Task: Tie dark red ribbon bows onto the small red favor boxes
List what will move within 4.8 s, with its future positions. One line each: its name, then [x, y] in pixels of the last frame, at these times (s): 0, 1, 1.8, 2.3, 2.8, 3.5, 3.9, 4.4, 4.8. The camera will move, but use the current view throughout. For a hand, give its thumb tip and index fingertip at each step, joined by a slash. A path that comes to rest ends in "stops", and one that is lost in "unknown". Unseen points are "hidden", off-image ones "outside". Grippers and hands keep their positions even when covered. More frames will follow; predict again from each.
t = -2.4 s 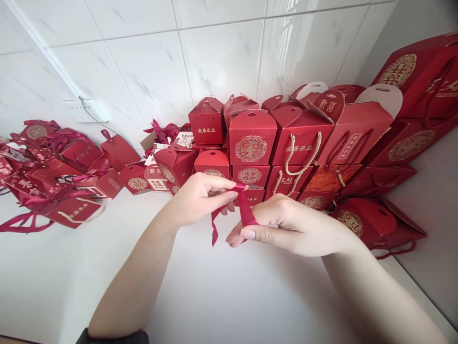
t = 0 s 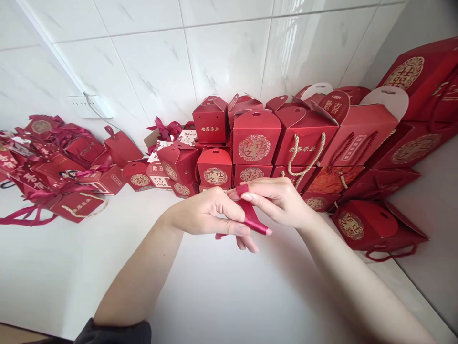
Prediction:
dark red satin ribbon: [250, 216] [251, 194] [240, 196] [236, 201] [245, 212] [242, 197] [251, 212] [250, 221] [251, 224]
left hand: [252, 234]/[261, 246] [254, 202]/[272, 187] [226, 184]/[240, 186] [241, 211]/[250, 215] [244, 224]/[261, 223] [234, 196]/[243, 195] [239, 212]/[251, 206] [251, 224]/[252, 226] [255, 238]/[250, 236]
right hand: [246, 198]/[239, 208] [259, 206]/[260, 221] [242, 256]/[259, 272] [264, 227]/[264, 231] [250, 196]/[236, 214] [277, 224]/[266, 225] [258, 192]/[254, 219] [255, 215]/[270, 223] [252, 220]/[272, 222]

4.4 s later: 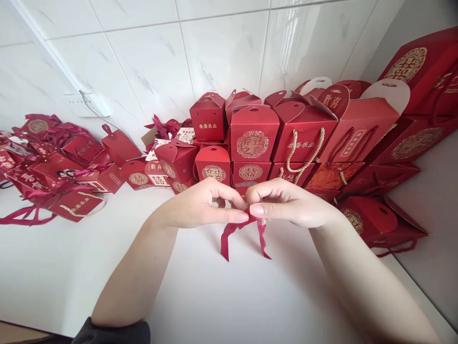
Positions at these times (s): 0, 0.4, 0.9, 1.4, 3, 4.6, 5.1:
dark red satin ribbon: [247, 219] [248, 221] [248, 227] [247, 230] [250, 226] [252, 251] [238, 201]
left hand: [248, 221]/[249, 223] [251, 235]/[247, 233] [244, 259]/[247, 258] [225, 273]/[230, 275] [237, 264]/[261, 246] [227, 212]/[210, 227] [227, 214]/[228, 218]
right hand: [251, 213]/[268, 220] [249, 217]/[270, 219] [253, 207]/[273, 213] [264, 205]/[283, 212] [261, 205]/[233, 195] [211, 227]/[210, 226] [212, 225]/[212, 225]

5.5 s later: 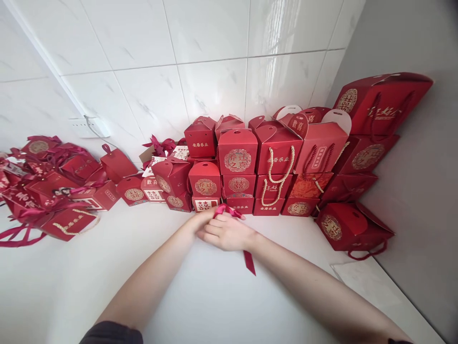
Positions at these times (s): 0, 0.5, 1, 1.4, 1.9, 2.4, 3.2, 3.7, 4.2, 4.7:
dark red satin ribbon: [227, 209] [220, 198] [207, 220] [208, 221] [212, 225] [212, 225] [211, 229] [210, 227] [196, 218] [195, 219]
right hand: [210, 234]/[199, 232] [278, 158]/[284, 116] [257, 179]/[243, 145] [251, 186]/[245, 154] [248, 188]/[243, 154] [279, 179]/[279, 164] [277, 180]/[278, 158] [298, 173]/[293, 174] [332, 175]/[325, 164] [328, 171]/[326, 170]

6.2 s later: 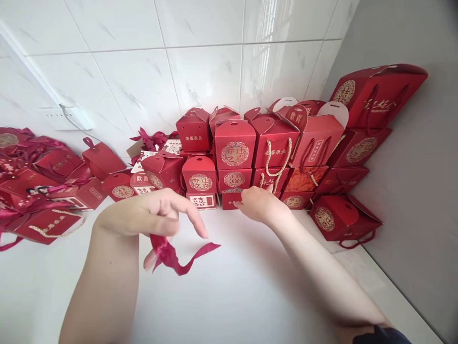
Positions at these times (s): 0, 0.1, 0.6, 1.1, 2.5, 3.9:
dark red satin ribbon: [168, 255] [168, 239] [216, 227] [209, 236] [312, 195] [262, 214]
small red favor box with cord handle: [200, 176] [200, 176] [200, 176] [200, 176] [199, 177] [229, 226]
left hand: [183, 233]/[200, 237] [162, 222]/[189, 222] [202, 220]/[213, 216] [202, 243]/[224, 235] [190, 167]/[187, 164] [231, 190]/[238, 191]
right hand: [237, 202]/[244, 203] [236, 202]/[243, 202] [236, 202]/[242, 199] [237, 202]/[242, 202] [331, 166]/[325, 167] [267, 200]/[256, 203]

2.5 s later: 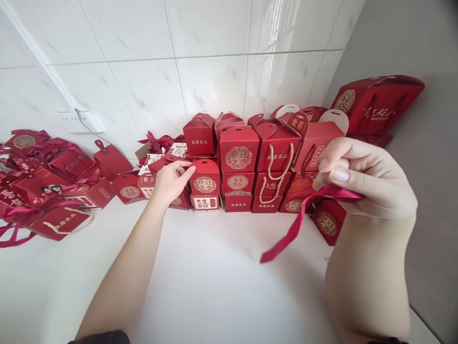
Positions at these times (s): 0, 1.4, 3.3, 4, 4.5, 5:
dark red satin ribbon: [311, 197] [265, 214] [322, 254] [284, 243] [283, 244] [281, 241]
small red favor box with cord handle: [205, 179] [233, 224] [228, 227] stops
left hand: [196, 169]/[193, 167] [236, 191]/[242, 192] [226, 212]/[226, 215] [230, 223]/[225, 213] [231, 221]/[229, 214] [226, 209]/[225, 214]
right hand: [329, 170]/[324, 171] [270, 201]/[259, 203] [279, 207]/[294, 216] [250, 207]/[265, 207] [246, 204]/[262, 207] [244, 206]/[254, 214]

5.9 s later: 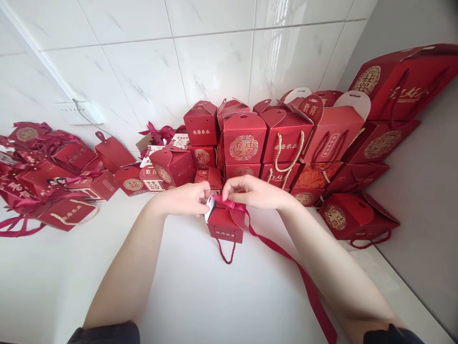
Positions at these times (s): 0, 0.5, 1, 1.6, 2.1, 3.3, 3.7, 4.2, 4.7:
dark red satin ribbon: [268, 243] [267, 242] [266, 242] [247, 214] [244, 210] [228, 203] [226, 204] [226, 201] [231, 207]
left hand: [210, 212]/[207, 203] [209, 211]/[206, 202] [215, 205]/[214, 206] [194, 180]/[188, 185] [195, 190]/[193, 189] [193, 210]/[189, 210] [184, 211]/[185, 208] [204, 223]/[188, 214] [215, 211]/[205, 214]
right hand: [229, 198]/[225, 202] [225, 200]/[217, 205] [221, 198]/[215, 204] [241, 197]/[246, 200] [241, 205]/[253, 210] [240, 212]/[233, 202] [248, 214]/[248, 211] [268, 196]/[264, 196] [235, 202]/[248, 209]

